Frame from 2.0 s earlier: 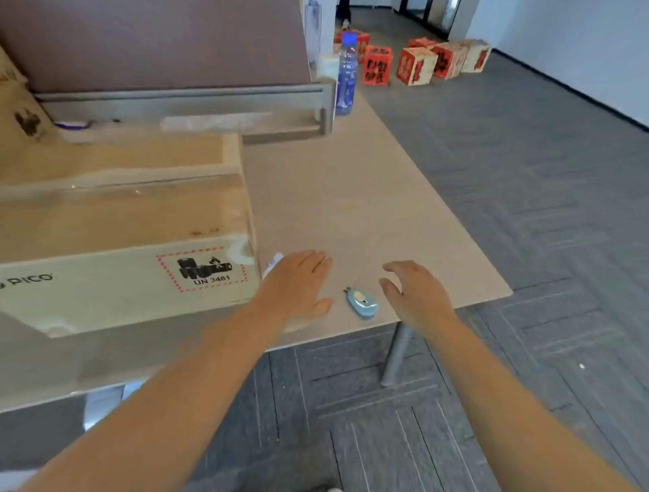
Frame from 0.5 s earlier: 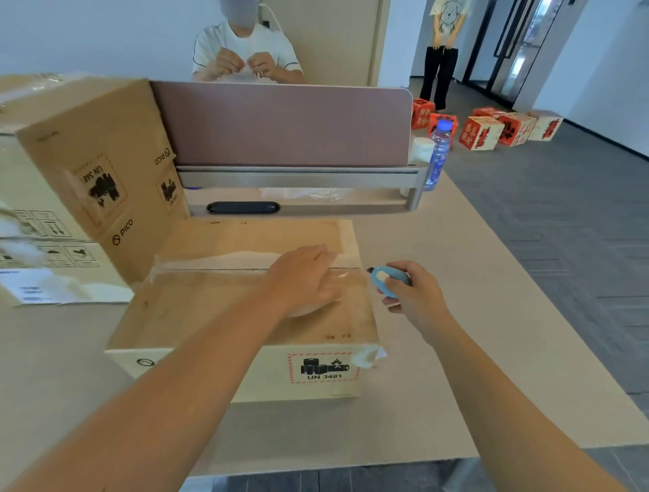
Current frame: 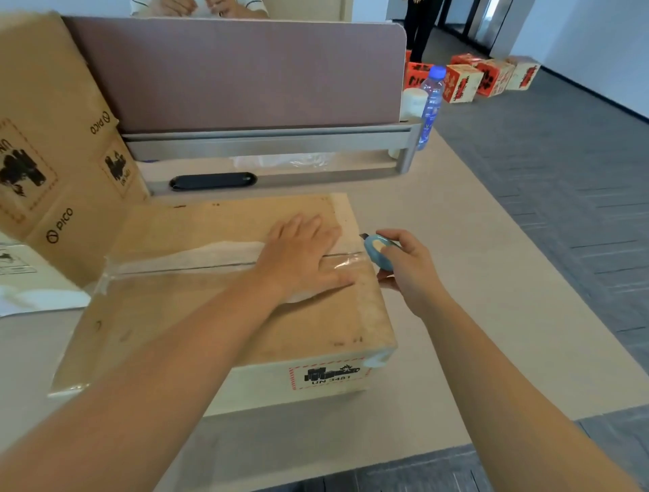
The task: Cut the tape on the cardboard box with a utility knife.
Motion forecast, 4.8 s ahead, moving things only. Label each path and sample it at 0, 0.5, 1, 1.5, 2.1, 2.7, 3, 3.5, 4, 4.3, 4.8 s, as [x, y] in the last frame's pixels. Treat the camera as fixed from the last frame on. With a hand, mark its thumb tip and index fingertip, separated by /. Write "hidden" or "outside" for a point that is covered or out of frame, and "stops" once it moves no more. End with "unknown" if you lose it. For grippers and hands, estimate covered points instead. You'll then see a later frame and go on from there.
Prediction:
small blue utility knife: [380, 252] [379, 247] [384, 248] [390, 265] [392, 248] [178, 256] [138, 265] [121, 266] [113, 268] [111, 269] [116, 265]
brown PICO cardboard box: [231, 299] [232, 297] [230, 299] [231, 300] [234, 313] [234, 313] [235, 303] [232, 302] stops
left hand: [355, 271]/[340, 218] [360, 269]/[346, 218] [364, 271]/[344, 220] [364, 270]/[343, 220] [350, 277]/[323, 216] [146, 296]/[112, 236] [131, 301]/[126, 241] [132, 301]/[135, 240] stops
right hand: [380, 245]/[371, 235] [373, 238]/[370, 234] [376, 241]/[370, 238] [379, 259]/[373, 256] [380, 238]/[382, 220] [168, 263]/[158, 250] [131, 268]/[121, 256] [126, 267]/[108, 257] [121, 267]/[110, 259] [122, 267]/[109, 257] [126, 262]/[112, 260]

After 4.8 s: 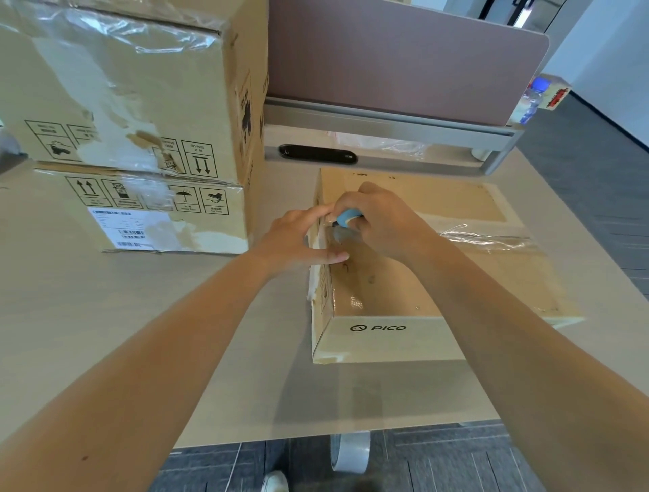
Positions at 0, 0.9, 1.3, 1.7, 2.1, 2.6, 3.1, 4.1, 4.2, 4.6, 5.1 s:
small blue utility knife: [349, 217] [381, 222] [393, 225] [417, 228] [454, 232] [458, 231] [505, 234] [542, 240] [546, 239] [545, 264] [529, 245]
brown PICO cardboard box: [434, 264] [435, 268] [432, 272] [429, 274] [427, 274] [411, 272] [413, 271] [426, 269] [427, 269] [418, 273] [426, 258]
left hand: [348, 253]/[338, 201] [347, 257]/[335, 202] [393, 256]/[372, 200] [396, 261]/[379, 201] [404, 258]/[373, 207] [463, 263]/[431, 214] [485, 262]/[442, 213] [514, 269]/[459, 216] [515, 268]/[460, 217] [458, 272]/[434, 218] [451, 254]/[434, 206]
right hand: [351, 216]/[330, 212] [392, 222]/[370, 215] [401, 220]/[379, 212] [424, 228]/[406, 216] [466, 233]/[442, 221] [464, 233]/[446, 218] [516, 233]/[492, 220] [547, 240]/[534, 231] [551, 240]/[542, 231] [548, 254]/[553, 250] [533, 236]/[531, 230]

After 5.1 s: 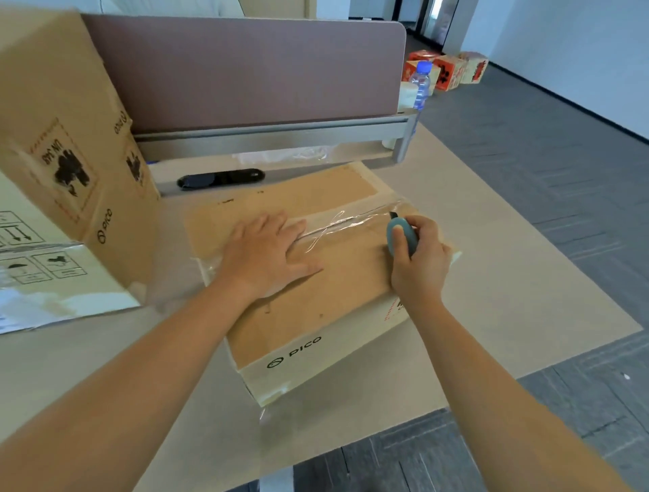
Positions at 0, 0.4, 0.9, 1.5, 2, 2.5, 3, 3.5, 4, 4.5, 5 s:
small blue utility knife: [401, 234] [440, 206] [453, 257] [438, 198] [482, 213] [458, 242] [457, 243] [457, 242] [458, 241] [450, 251] [457, 256]
brown PICO cardboard box: [312, 269] [350, 246] [383, 248] [349, 229] [368, 217] [353, 214] stops
left hand: [325, 261]/[306, 214] [388, 224]/[346, 202] [402, 261]/[368, 221] [382, 238]/[347, 213] [457, 218]/[421, 191] [432, 233]/[424, 202] [431, 233]/[425, 199] [430, 232]/[424, 200] stops
right hand: [399, 225]/[401, 218] [430, 201]/[430, 189] [441, 248]/[439, 234] [431, 195]/[430, 183] [475, 205]/[477, 200] [453, 234]/[462, 232] [456, 233]/[464, 231] [454, 232]/[460, 231] [447, 234]/[457, 233] [441, 243]/[450, 241] [444, 246]/[448, 244]

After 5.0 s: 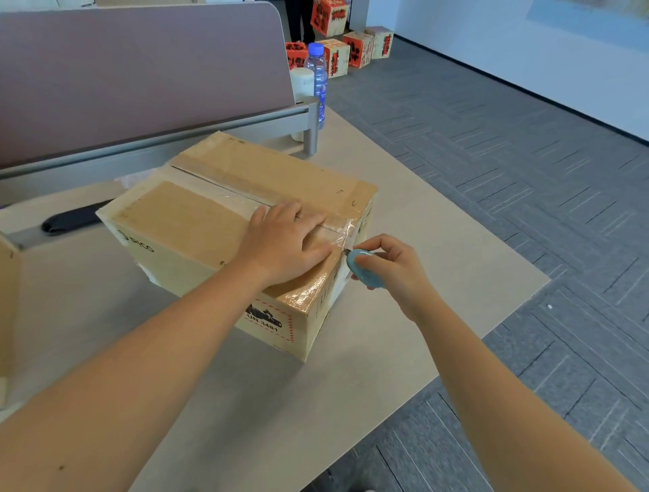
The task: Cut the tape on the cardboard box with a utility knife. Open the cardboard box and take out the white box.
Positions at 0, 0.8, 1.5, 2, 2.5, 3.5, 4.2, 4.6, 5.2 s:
small blue utility knife: [363, 267] [468, 304] [467, 327] [467, 327] [467, 327] [467, 327] hidden hidden hidden
brown PICO cardboard box: [246, 235] [277, 238] [277, 238] [279, 236] [264, 246] [247, 252] [230, 248] [213, 246] [214, 241]
left hand: [336, 241]/[327, 209] [441, 320]/[418, 290] [434, 321]/[409, 289] [346, 261]/[300, 224] [308, 265]/[269, 245] [194, 290]/[173, 241] [231, 277]/[153, 266] [194, 276]/[116, 242] [200, 235]/[128, 187]
right hand: [353, 254]/[354, 253] [454, 297]/[452, 291] [453, 291]/[439, 271] [368, 231]/[354, 198] [319, 246]/[306, 215] [320, 228]/[322, 214] [261, 236]/[287, 181] [231, 241]/[271, 194] [216, 220]/[243, 168]

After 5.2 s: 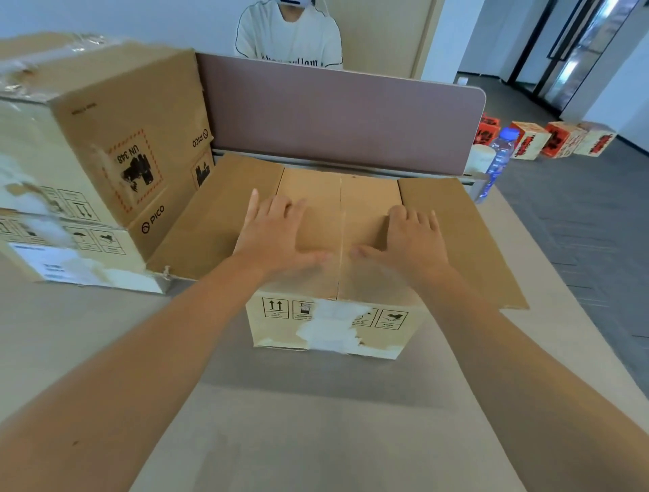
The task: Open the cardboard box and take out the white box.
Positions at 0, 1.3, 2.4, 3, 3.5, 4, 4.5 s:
brown PICO cardboard box: [340, 259] [333, 278] [336, 264] [337, 240] [332, 255] [324, 277] [320, 283]
left hand: [333, 249]/[306, 194] [313, 279]/[307, 255] [307, 218]/[307, 201] [316, 162]/[304, 121] [305, 181]/[291, 151] [303, 195]/[282, 181] [319, 245]/[293, 209]
right hand: [351, 244]/[391, 213] [345, 255]/[353, 248] [369, 215]/[373, 214] [377, 174]/[395, 146] [373, 189]/[393, 161] [367, 201]/[382, 194] [350, 239]/[385, 233]

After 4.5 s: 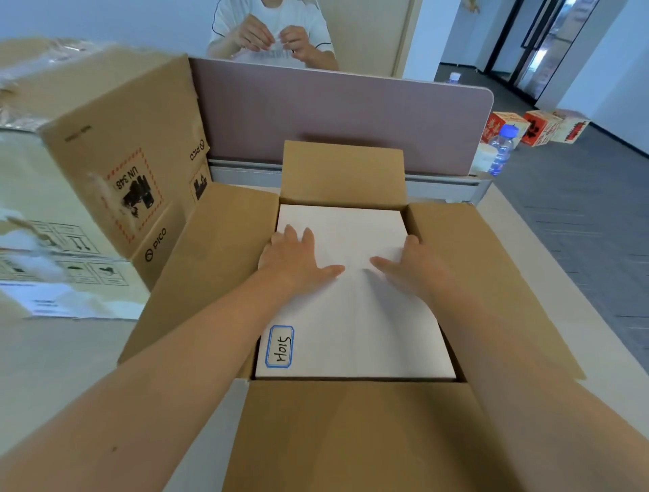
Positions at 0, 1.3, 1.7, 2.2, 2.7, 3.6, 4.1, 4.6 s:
white box labeled H015: [350, 289] [350, 290] [346, 281] [357, 255] [350, 249] [554, 106] outside [595, 260]
left hand: [340, 264]/[307, 225] [337, 262]/[287, 270] [323, 234]/[278, 243] [311, 238]/[302, 205] [292, 240]/[286, 206] [468, 97]/[465, 21] outside [558, 244]/[541, 221]
right hand: [371, 255]/[405, 245] [372, 280]/[410, 286] [377, 258]/[406, 274] [398, 240]/[424, 231] [405, 245]/[430, 205] [626, 142]/outside outside [635, 260]/[634, 239]

